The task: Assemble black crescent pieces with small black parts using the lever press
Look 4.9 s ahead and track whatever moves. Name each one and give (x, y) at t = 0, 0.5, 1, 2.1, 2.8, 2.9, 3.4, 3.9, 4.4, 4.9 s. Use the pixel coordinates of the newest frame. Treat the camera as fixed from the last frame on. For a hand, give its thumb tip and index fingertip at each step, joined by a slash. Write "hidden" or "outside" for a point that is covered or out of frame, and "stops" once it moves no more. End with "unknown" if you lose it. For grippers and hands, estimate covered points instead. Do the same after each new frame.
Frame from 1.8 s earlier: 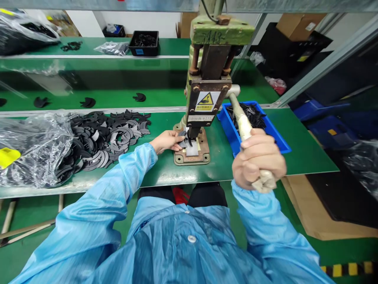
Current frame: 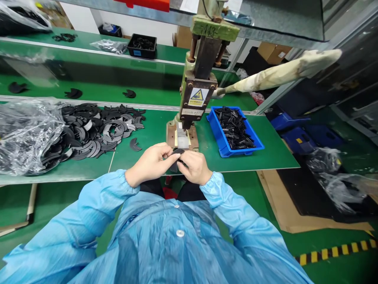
tape-wrapped press lever: (281, 75) (281, 75) (281, 75) (281, 75) (281, 75) (281, 75) (281, 75) (281, 75) (260, 100) (227, 123)
black crescent assembly: (178, 156) (187, 142) (170, 89) (170, 96) stops
small black part: hidden hidden hidden hidden (193, 155) (192, 156) (190, 161) (178, 137) (182, 134) (182, 134)
left hand: (178, 155)/(166, 161) (177, 149)/(171, 154) (168, 102)/(164, 103) (145, 150)/(144, 146) (185, 162)/(186, 152) (188, 164)/(189, 154) (186, 165)/(188, 160) (176, 140)/(177, 139) (178, 136)/(181, 135) (172, 139)/(175, 136)
right hand: (177, 163)/(178, 163) (186, 160)/(184, 155) (207, 152)/(205, 151) (241, 133)/(240, 131) (205, 152)/(198, 155) (201, 154)/(195, 157) (195, 157)/(191, 162) (225, 131)/(221, 134) (266, 97)/(256, 109) (219, 148)/(222, 152)

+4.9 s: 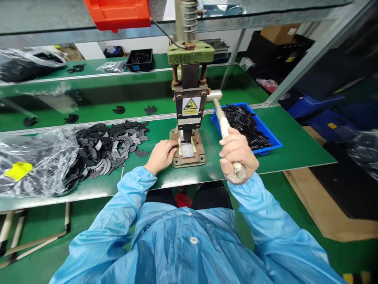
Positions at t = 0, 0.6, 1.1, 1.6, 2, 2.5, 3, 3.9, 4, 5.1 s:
black crescent piece: (142, 153) (160, 170) (167, 153) (181, 140) (180, 141) (182, 143) stops
black crescent piece: hidden hidden hidden hidden hidden hidden (129, 136) (170, 140) (175, 140) (177, 141)
left hand: (174, 149)/(177, 145) (166, 188)/(167, 173) (169, 153)/(164, 156) (186, 141)/(179, 141) (185, 141)/(181, 141) (131, 142)/(133, 137) (128, 137)/(131, 134) (174, 138)/(168, 142) (179, 138)/(173, 142) (182, 139)/(175, 143)

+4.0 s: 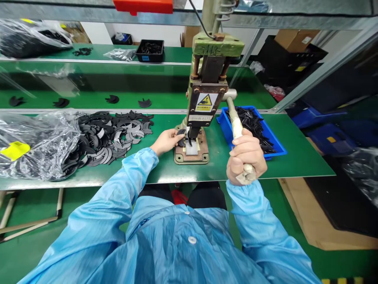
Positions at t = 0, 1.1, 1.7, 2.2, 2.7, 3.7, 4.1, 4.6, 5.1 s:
tape-wrapped press lever: (237, 128) (237, 128) (236, 127) (308, 73) (300, 79) stops
black crescent piece: (190, 141) (190, 141) (190, 141) (180, 144) (174, 168) (167, 127) (174, 103) stops
black crescent piece: (181, 136) (183, 138) (183, 139) (176, 145) (173, 164) hidden hidden hidden hidden
left hand: (186, 135)/(179, 139) (188, 137)/(180, 139) (189, 137)/(183, 140) (182, 138)/(175, 144) (176, 158)/(171, 158) (169, 125)/(164, 128) (175, 116)/(174, 114) (170, 135)/(169, 141) (172, 139)/(170, 144)
right hand: (232, 158)/(234, 161) (232, 158)/(234, 162) (235, 159)/(235, 161) (259, 111)/(286, 81) (183, 166)/(183, 165) (213, 162)/(211, 156) (214, 161)/(211, 157) (247, 153)/(241, 155) (251, 135)/(256, 130)

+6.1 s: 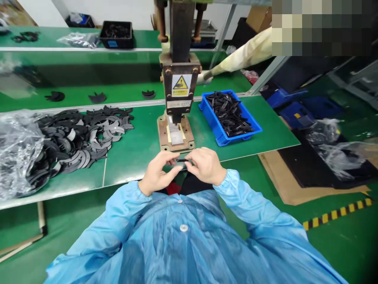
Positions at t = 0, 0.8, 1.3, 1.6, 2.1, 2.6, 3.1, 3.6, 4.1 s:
tape-wrapped press lever: (254, 52) (254, 52) (254, 52) (272, 42) (224, 103) (215, 107) (216, 107) stops
small black part: (182, 160) (177, 166) (166, 129) (172, 127) (176, 129) hidden hidden hidden hidden
black crescent piece: hidden hidden hidden hidden hidden hidden (121, 127) (143, 131) (166, 121)
left hand: (179, 167)/(179, 156) (179, 169)/(175, 168) (166, 127)/(162, 126) (170, 128)/(169, 128) (171, 131)/(175, 130) (136, 130)/(136, 124) (121, 132)/(122, 126) (141, 131)/(141, 131) (171, 127)/(164, 128)
right hand: (186, 161)/(188, 160) (181, 167)/(181, 166) (283, 67)/(270, 61) (300, 27)/(260, 25) (220, 133)/(223, 139) (215, 139)/(215, 142) stops

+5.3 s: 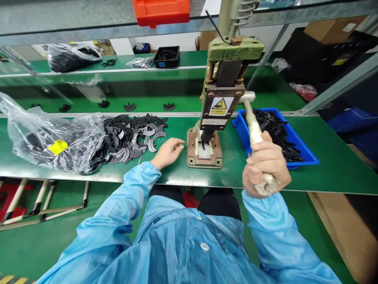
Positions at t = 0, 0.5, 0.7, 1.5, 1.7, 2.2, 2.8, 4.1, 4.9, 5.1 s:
tape-wrapped press lever: (256, 134) (255, 134) (255, 133) (253, 134) (253, 134) (254, 134) (254, 134) (348, 75) stops
black crescent piece: (203, 143) (203, 143) (203, 143) (203, 143) (203, 143) (203, 143) (203, 143) (198, 171) stops
black crescent piece: (151, 146) (153, 144) (162, 145) (178, 145) (186, 144) (195, 141) (195, 141) (184, 169) (190, 176) (192, 179)
left hand: (182, 146)/(183, 143) (154, 151)/(152, 138) (159, 151)/(158, 139) (181, 143)/(175, 145) (191, 137)/(186, 141) (198, 141)/(192, 143) (200, 143)/(195, 144) (194, 165)/(184, 171) (195, 167)/(186, 174) (197, 168)/(186, 175)
right hand: (249, 168)/(250, 170) (250, 168)/(251, 169) (250, 168)/(251, 169) (250, 168)/(251, 169) (250, 167)/(251, 170) (251, 167)/(251, 170) (253, 167)/(251, 170) (193, 171)/(195, 171) (196, 176)/(195, 173) (197, 177)/(197, 177)

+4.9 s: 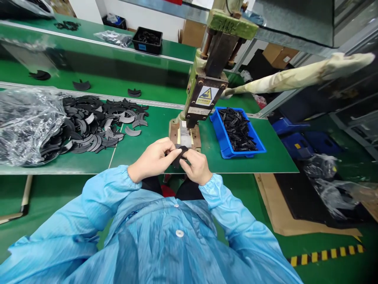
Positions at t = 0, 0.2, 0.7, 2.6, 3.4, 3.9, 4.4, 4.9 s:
black crescent piece: (182, 153) (183, 155) (171, 145) hidden (168, 96) stops
small black part: hidden hidden hidden hidden hidden (255, 138) (205, 161) (191, 166)
left hand: (181, 151)/(172, 159) (183, 152)/(172, 159) (172, 138)/(165, 144) (172, 112)/(172, 113) (171, 138)/(168, 137) unknown
right hand: (180, 161)/(179, 159) (182, 162)/(181, 162) (193, 159)/(191, 154) (244, 162)/(246, 174) (249, 133)/(255, 129) (250, 135)/(250, 134) (204, 166)/(207, 154) (195, 169)/(197, 156)

